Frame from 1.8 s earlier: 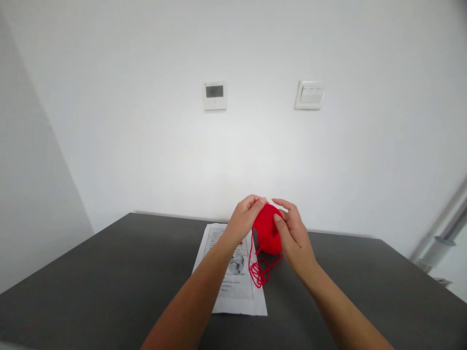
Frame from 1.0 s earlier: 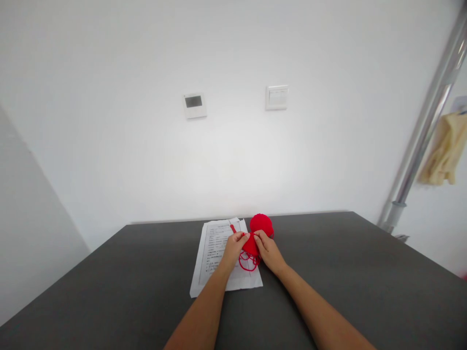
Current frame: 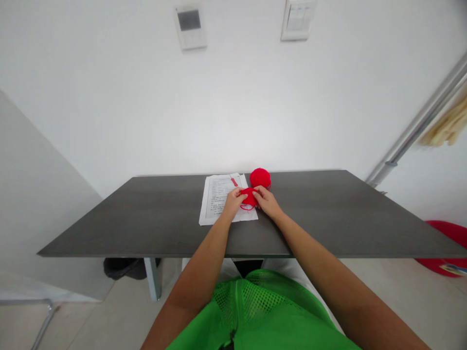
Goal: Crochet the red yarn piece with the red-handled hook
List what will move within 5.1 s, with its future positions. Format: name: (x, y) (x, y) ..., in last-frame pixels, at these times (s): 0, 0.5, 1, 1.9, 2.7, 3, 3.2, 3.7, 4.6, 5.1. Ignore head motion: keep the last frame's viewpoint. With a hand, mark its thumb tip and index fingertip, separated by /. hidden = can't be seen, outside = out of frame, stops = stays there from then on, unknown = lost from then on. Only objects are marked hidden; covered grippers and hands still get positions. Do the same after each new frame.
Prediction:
left hand: (248, 196)/(248, 194) (248, 193)/(243, 189) (247, 192)/(244, 190) (250, 196)/(246, 199) (246, 191)/(240, 188) (251, 193)/(249, 190) (248, 191)/(246, 189) (249, 189)/(248, 188) (253, 192)/(250, 193) unknown

